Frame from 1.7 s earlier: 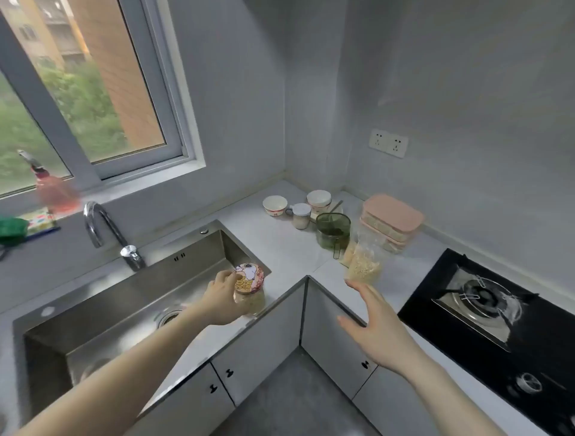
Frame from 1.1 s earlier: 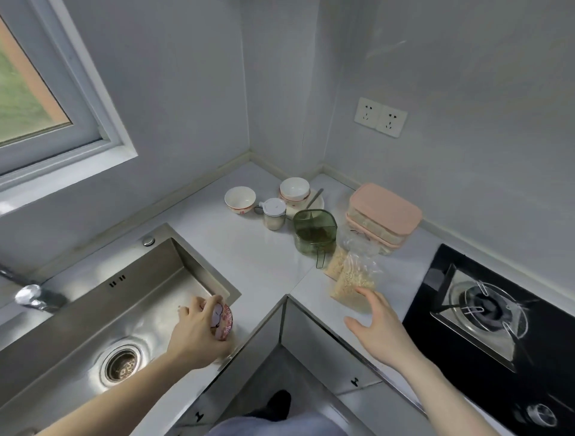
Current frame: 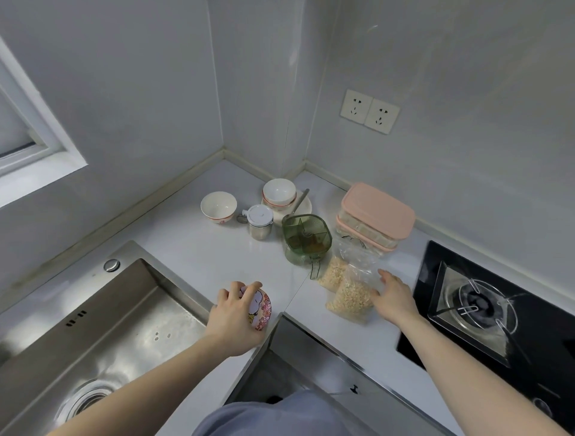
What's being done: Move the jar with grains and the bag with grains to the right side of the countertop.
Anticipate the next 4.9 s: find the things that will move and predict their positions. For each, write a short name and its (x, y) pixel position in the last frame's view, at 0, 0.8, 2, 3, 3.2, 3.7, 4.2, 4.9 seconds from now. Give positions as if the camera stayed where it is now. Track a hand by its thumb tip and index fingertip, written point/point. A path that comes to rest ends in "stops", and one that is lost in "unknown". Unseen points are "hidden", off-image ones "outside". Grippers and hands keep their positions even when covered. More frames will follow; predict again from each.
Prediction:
grain jar with patterned lid: (256, 311) (268, 315) hidden hidden hidden hidden outside outside
clear plastic bag of grains: (354, 294) (361, 322) outside outside outside outside outside outside
left hand: (270, 325)/(260, 283) (271, 327)/(260, 283) outside outside outside outside outside outside
right hand: (371, 289)/(379, 272) (381, 313)/(381, 315) outside outside outside outside outside outside

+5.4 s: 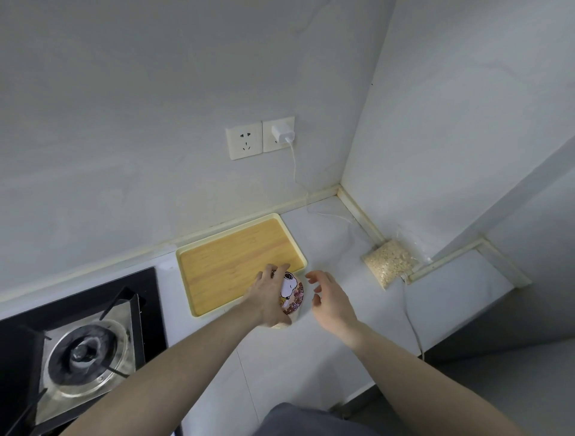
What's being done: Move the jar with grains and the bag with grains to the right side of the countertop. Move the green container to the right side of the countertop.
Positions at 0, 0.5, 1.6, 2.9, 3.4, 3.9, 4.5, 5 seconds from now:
grain jar with patterned lid: (288, 299) (276, 299) (341, 247) (339, 241) stops
left hand: (288, 324)/(286, 265) (236, 324)/(235, 285) (263, 286)/(267, 254) outside unknown
right hand: (321, 298)/(308, 279) (268, 311)/(272, 275) (332, 239)/(339, 216) outside/(59, 415) outside unknown

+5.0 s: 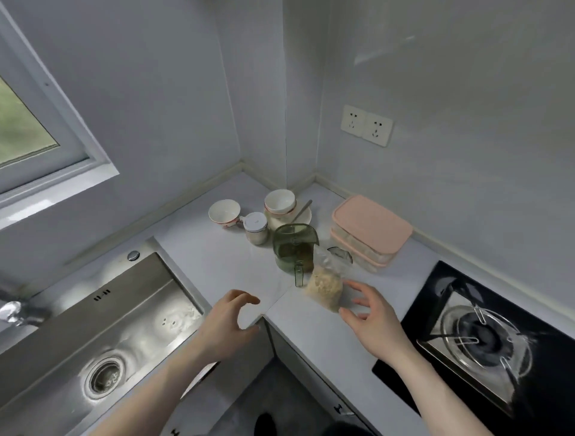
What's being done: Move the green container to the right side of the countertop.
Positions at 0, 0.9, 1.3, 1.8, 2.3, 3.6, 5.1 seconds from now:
clear plastic bag of grains: (327, 280) (328, 282) (324, 288) (334, 303) (331, 305) outside hidden
green container with handle: (295, 247) (295, 247) (295, 247) (295, 245) (293, 250) outside outside
left hand: (257, 324)/(259, 301) (293, 287)/(291, 272) (296, 278)/(291, 274) (302, 267)/(301, 270) (281, 267)/(285, 272) outside outside
right hand: (342, 308)/(345, 283) (340, 273)/(347, 259) (335, 284)/(333, 286) (343, 296)/(340, 300) (339, 299)/(335, 303) outside unknown

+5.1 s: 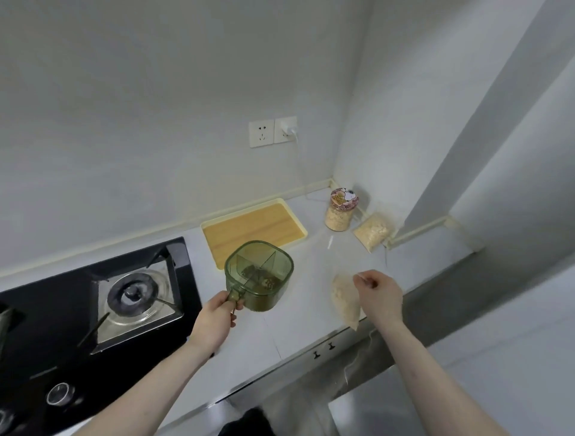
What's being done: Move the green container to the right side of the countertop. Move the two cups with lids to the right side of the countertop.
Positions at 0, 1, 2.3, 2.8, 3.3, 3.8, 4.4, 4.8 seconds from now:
clear plastic bag of grains: (347, 298) (356, 228) (368, 223) (376, 216) (376, 216) hidden hidden hidden
green container with handle: (259, 275) (293, 246) (323, 246) (328, 245) (328, 245) (328, 245) hidden hidden
left hand: (230, 302)/(240, 305) (268, 260)/(277, 263) (309, 253)/(314, 256) (307, 254)/(314, 249) (237, 276)/(243, 261) (105, 406)/(100, 377) outside unknown
right hand: (358, 277)/(354, 282) (370, 219)/(368, 220) (381, 227)/(388, 220) (355, 214)/(352, 203) (275, 241)/(269, 230) (163, 327)/(148, 313) outside unknown

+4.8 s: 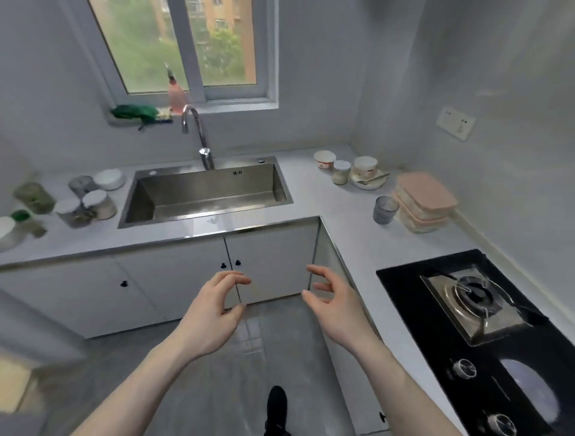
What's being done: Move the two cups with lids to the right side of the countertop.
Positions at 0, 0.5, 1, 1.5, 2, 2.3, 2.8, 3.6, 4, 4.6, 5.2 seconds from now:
cup with white lid: (72, 212) (72, 212) (72, 212) (72, 212) (72, 212) (72, 212) (72, 212) (70, 212) (67, 208) (95, 181) (170, 185)
cup with white lid: (100, 204) (100, 204) (100, 204) (100, 204) (100, 204) (100, 204) (100, 204) (100, 208) (94, 209) (123, 190) (195, 210)
left hand: (240, 306)/(251, 286) (178, 236)/(182, 220) (114, 219)/(115, 205) (66, 198)/(68, 188) (56, 207)/(57, 201) (62, 208)/(61, 213) (71, 209)/(71, 219) (66, 215)/(67, 217) (54, 213)/(58, 214) (74, 183)/(79, 188) (149, 189)/(151, 195)
right hand: (306, 290)/(307, 267) (227, 213)/(224, 200) (181, 197)/(177, 186) (121, 183)/(121, 173) (96, 186)/(98, 181) (88, 197)/(91, 196) (77, 201)/(80, 204) (87, 208)/(89, 214) (93, 206)/(88, 208) (114, 189)/(101, 189) (185, 213)/(170, 217)

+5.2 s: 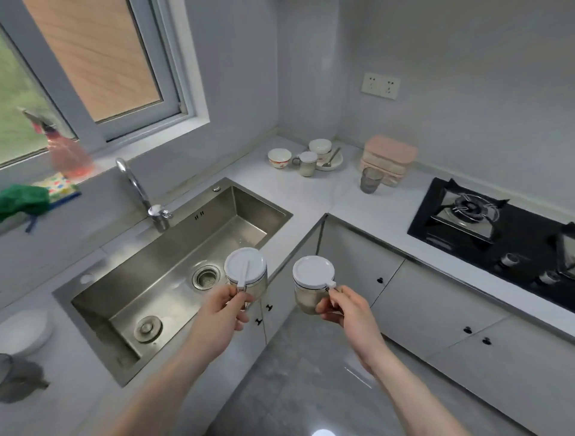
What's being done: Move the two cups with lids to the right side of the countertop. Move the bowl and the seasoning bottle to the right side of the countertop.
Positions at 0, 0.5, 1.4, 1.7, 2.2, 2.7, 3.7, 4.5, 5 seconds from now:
cup with white lid: (246, 272) (404, 258) outside outside outside outside outside outside outside
cup with white lid: (314, 281) (479, 284) outside outside outside outside outside outside outside
left hand: (246, 295)/(253, 301) (394, 274)/(397, 283) outside outside outside outside outside outside outside
right hand: (332, 291)/(336, 308) (492, 299)/(492, 316) outside outside outside outside outside outside outside

